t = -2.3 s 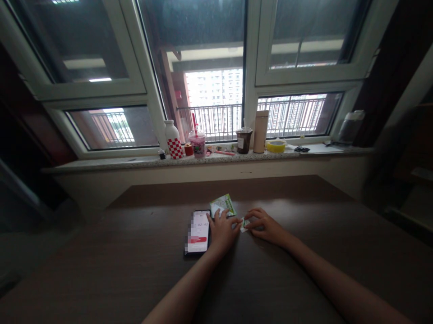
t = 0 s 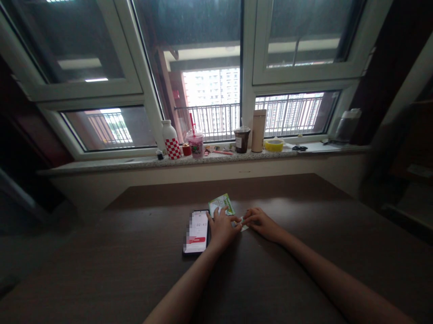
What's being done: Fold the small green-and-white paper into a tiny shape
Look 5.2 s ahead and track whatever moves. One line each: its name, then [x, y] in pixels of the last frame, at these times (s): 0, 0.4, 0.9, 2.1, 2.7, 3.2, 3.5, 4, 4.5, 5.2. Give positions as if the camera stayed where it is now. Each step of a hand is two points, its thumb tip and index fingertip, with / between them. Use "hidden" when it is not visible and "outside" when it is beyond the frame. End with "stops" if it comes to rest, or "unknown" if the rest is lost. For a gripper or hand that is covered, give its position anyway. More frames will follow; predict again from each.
right hand: [246, 224]/[242, 225] [246, 224]/[242, 221] [247, 225]/[243, 219] [245, 220]/[244, 218] [248, 225]/[246, 225] [248, 227]/[247, 227] [248, 224]/[247, 224] [249, 222]/[246, 221] stops

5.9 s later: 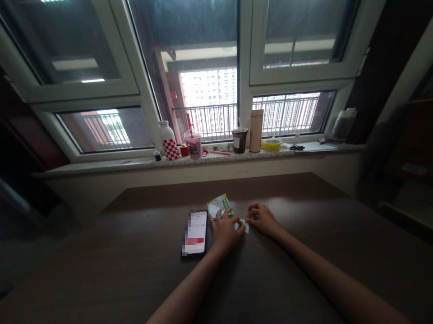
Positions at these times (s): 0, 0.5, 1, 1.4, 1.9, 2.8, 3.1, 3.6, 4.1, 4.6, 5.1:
right hand: [248, 220]/[248, 220] [250, 218]/[248, 215] [250, 218]/[247, 218] [248, 221]/[247, 221] [249, 216]/[246, 215] [246, 219]/[246, 217] [246, 222]/[247, 217] [245, 225]/[247, 217] [246, 221]/[248, 217] [246, 223]/[247, 217] [245, 228]/[247, 217]

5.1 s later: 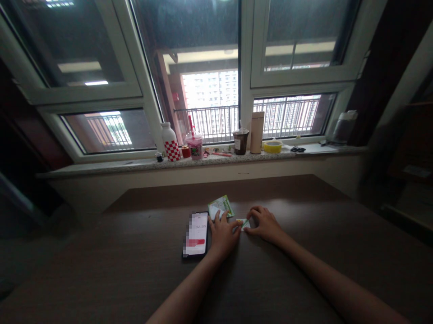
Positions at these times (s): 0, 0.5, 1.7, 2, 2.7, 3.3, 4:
right hand: [246, 230]/[248, 219] [250, 222]/[249, 222] [248, 219]/[249, 221] [247, 220]/[249, 220] [245, 229]/[248, 220] [249, 223]/[248, 224] [249, 220]/[248, 220]

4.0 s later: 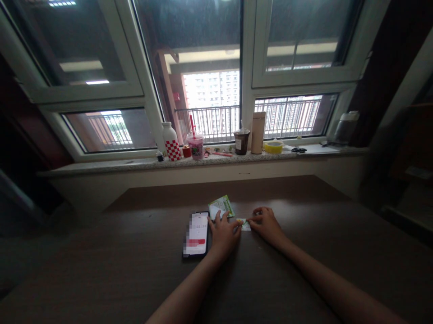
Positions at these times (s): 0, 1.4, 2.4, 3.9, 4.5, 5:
right hand: [250, 220]/[248, 220] [248, 221]/[248, 219] [252, 220]/[249, 220] [250, 218]/[248, 217] [248, 222]/[250, 221] [247, 229]/[249, 220]

